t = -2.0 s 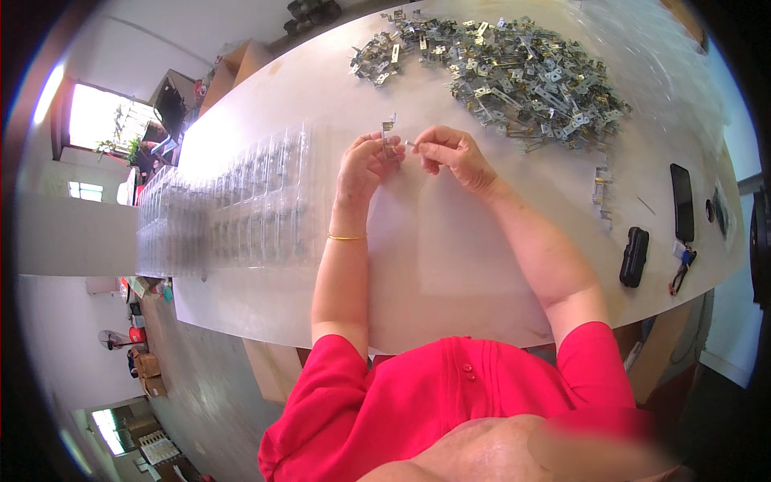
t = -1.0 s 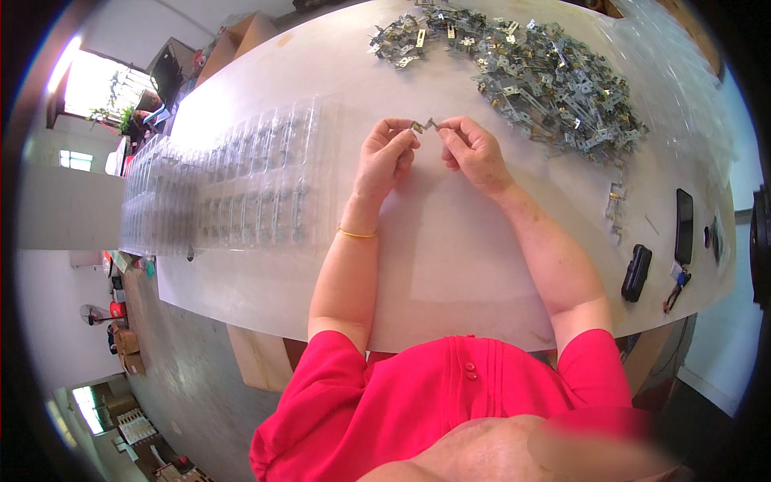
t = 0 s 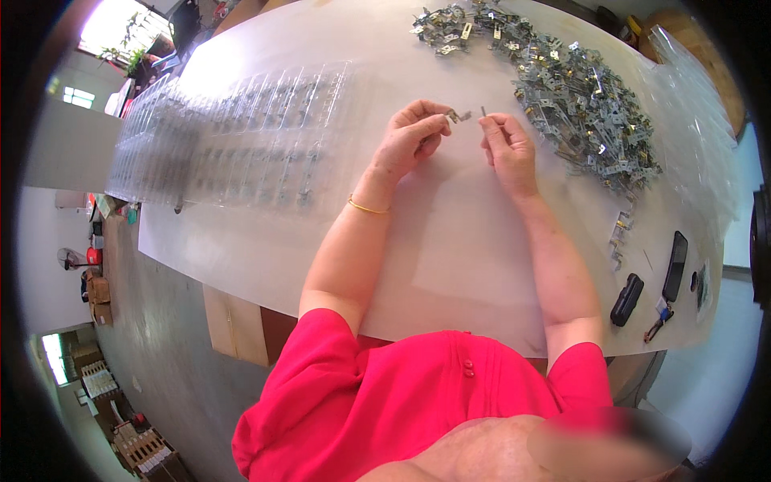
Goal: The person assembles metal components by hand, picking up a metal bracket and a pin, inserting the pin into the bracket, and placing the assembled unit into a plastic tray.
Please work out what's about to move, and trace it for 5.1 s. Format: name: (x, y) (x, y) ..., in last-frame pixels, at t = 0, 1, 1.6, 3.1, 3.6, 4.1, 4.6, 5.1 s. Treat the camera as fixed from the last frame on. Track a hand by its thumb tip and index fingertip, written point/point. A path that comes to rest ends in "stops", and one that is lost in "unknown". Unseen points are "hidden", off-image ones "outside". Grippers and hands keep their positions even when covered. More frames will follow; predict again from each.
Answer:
bent metal bracket: (454, 118) (459, 122) (470, 140) (463, 114) (437, 112) (454, 121) (464, 130) (468, 135)
thin metal pin: (484, 113) (471, 121) (475, 122) (488, 117) (476, 119) (464, 121) (463, 119) (485, 111)
left hand: (443, 118)/(448, 112) (448, 122)/(453, 117) (457, 132)/(461, 130) (432, 103)/(460, 109) (424, 101)/(442, 104) (444, 113)/(455, 126) (455, 125)/(457, 132) (464, 134)/(466, 142)
right hand: (482, 122)/(480, 127) (477, 129)/(473, 130) (488, 133)/(470, 129) (500, 117)/(491, 116) (486, 120)/(480, 120) (469, 127)/(463, 128) (470, 129)/(468, 127) (488, 119)/(488, 119)

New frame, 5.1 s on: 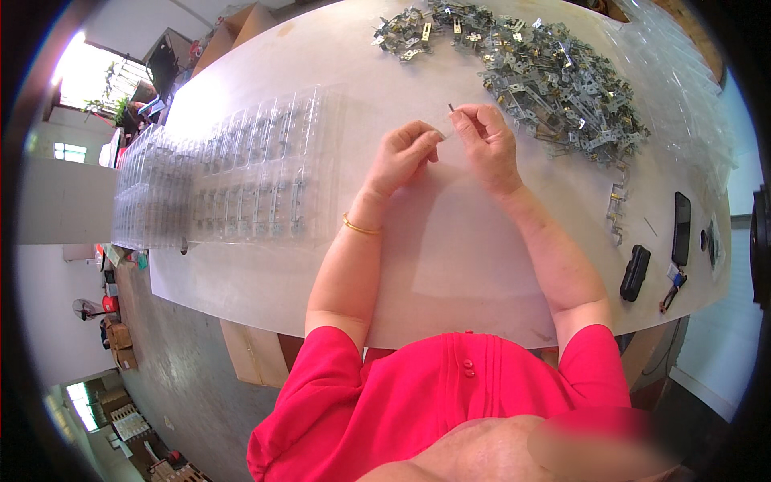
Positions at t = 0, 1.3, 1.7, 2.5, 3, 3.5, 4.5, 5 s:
bent metal bracket: (441, 136) (439, 134) (455, 146) (447, 124) (431, 104) (437, 109) (443, 112) (452, 127)
thin metal pin: (452, 108) (432, 123) (444, 114) (462, 102) (446, 106) (437, 129) (468, 105) (468, 99)
left hand: (437, 135)/(441, 143) (434, 133)/(438, 139) (447, 148)/(444, 149) (428, 133)/(441, 128) (427, 128)/(427, 102) (433, 135)/(427, 102) (437, 134)/(436, 110) (443, 142)/(452, 127)
right hand: (457, 116)/(457, 116) (449, 125)/(441, 128) (446, 121)/(443, 123) (465, 107)/(460, 109) (454, 117)/(454, 116) (443, 133)/(448, 131) (467, 113)/(464, 112) (473, 107)/(464, 108)

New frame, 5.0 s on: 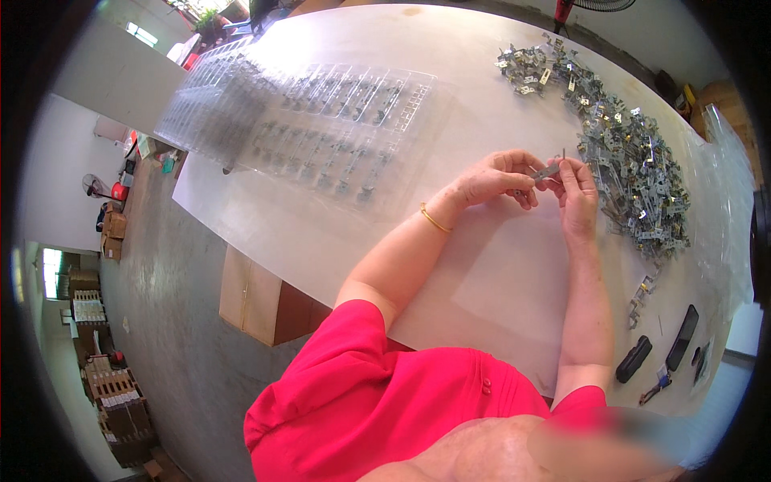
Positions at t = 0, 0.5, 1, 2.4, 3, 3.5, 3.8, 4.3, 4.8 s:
bent metal bracket: (546, 172) (544, 173) (537, 152) (406, 102) (413, 110) stops
thin metal pin: (564, 154) (563, 157) (564, 155) (549, 156) (548, 152) hidden hidden hidden hidden
left hand: (534, 182)/(543, 172) (537, 182)/(535, 171) (522, 162)/(518, 154) (400, 106)/(393, 108) (527, 155)/(524, 154) (530, 153)/(535, 155) (513, 148)/(519, 152) (520, 151)/(526, 157) (532, 155)/(535, 162)
right hand: (565, 163)/(558, 161) (564, 164)/(558, 163) (564, 161)/(558, 159) (552, 163)/(545, 161) (550, 161)/(543, 162) (542, 164)/(535, 168) (549, 164)/(547, 162) (732, 214)/(741, 213) (736, 238)/(738, 237)

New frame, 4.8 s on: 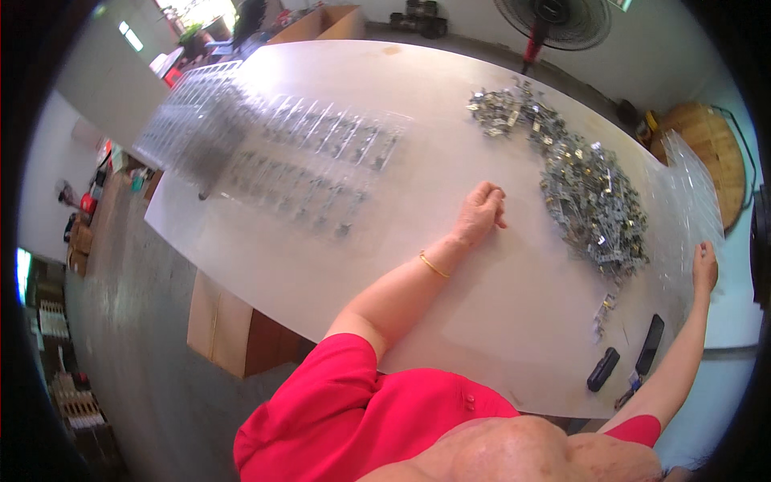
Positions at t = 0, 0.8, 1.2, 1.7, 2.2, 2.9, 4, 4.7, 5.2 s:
clear plastic tray: (692, 205) (383, 61) (278, 155) (285, 160) (302, 153) (318, 154) (326, 154) stops
left hand: (499, 190)/(502, 196) (516, 188)/(520, 194) (527, 193)/(528, 197) (523, 192)/(525, 197) (519, 195)/(522, 200) (512, 194)/(516, 198) (511, 196)/(517, 200) (566, 177)/(565, 168) (559, 187)/(560, 182)
right hand: (698, 247)/(701, 246) (510, 160)/(514, 152) (355, 201)/(355, 189) (332, 231)/(330, 220) (330, 238)/(320, 224) (328, 243)/(321, 228) (510, 209)/(509, 204) (532, 209)/(527, 210) (525, 207)/(519, 207)

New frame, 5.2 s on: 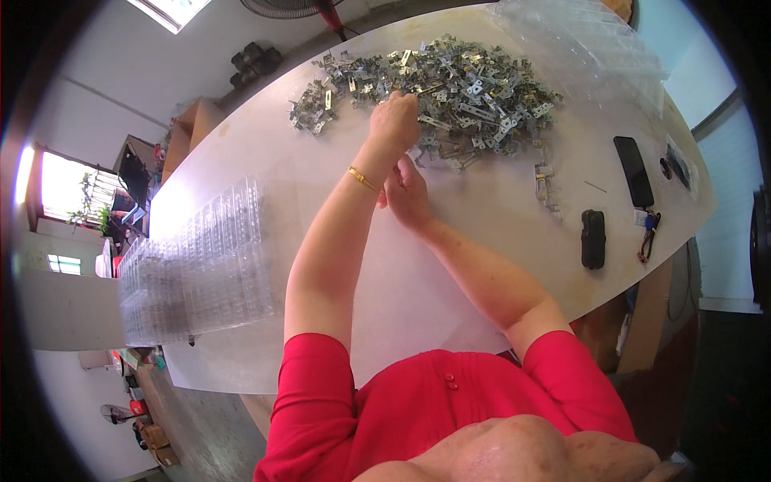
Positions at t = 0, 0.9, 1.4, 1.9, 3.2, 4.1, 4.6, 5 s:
thin metal pin: (384, 162) (363, 176) (364, 179) (360, 179) (361, 179) (364, 182) (365, 177) (358, 190)
bent metal bracket: (412, 96) (352, 178) (355, 181) (362, 189) (351, 183) (365, 193) (357, 188) (350, 205)
left hand: (408, 117)/(408, 111) (339, 180)/(353, 188) (342, 182)/(354, 191) (355, 187)/(359, 195) (336, 182)/(349, 192) (356, 192)/(362, 203) (344, 188)/(356, 199) (344, 189)/(358, 201)
right hand: (385, 166)/(382, 170) (372, 184)/(372, 182) (373, 184)/(373, 184) (370, 187)/(367, 181) (367, 186)/(370, 184) (375, 183)/(365, 187) (372, 177)/(367, 178) (363, 194)/(361, 192)

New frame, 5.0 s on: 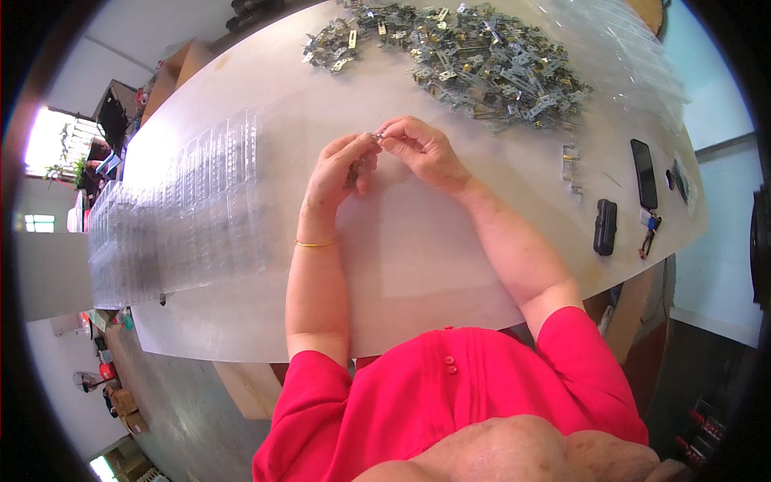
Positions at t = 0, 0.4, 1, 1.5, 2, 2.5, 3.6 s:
thin metal pin: (381, 136) (409, 107) (385, 122) stops
bent metal bracket: (365, 152) (376, 126) (349, 125) (369, 130) (367, 130) (377, 137) (368, 131)
left hand: (362, 133)/(374, 149) (357, 133)/(370, 120) (344, 126)/(359, 129) (361, 131)/(372, 135) (363, 131)/(371, 136) (378, 138)/(377, 144) (363, 131)/(374, 137)
right hand: (386, 141)/(384, 139) (411, 114)/(403, 115) (389, 130)/(385, 130) (385, 133)/(383, 136) (388, 134)/(390, 137) stops

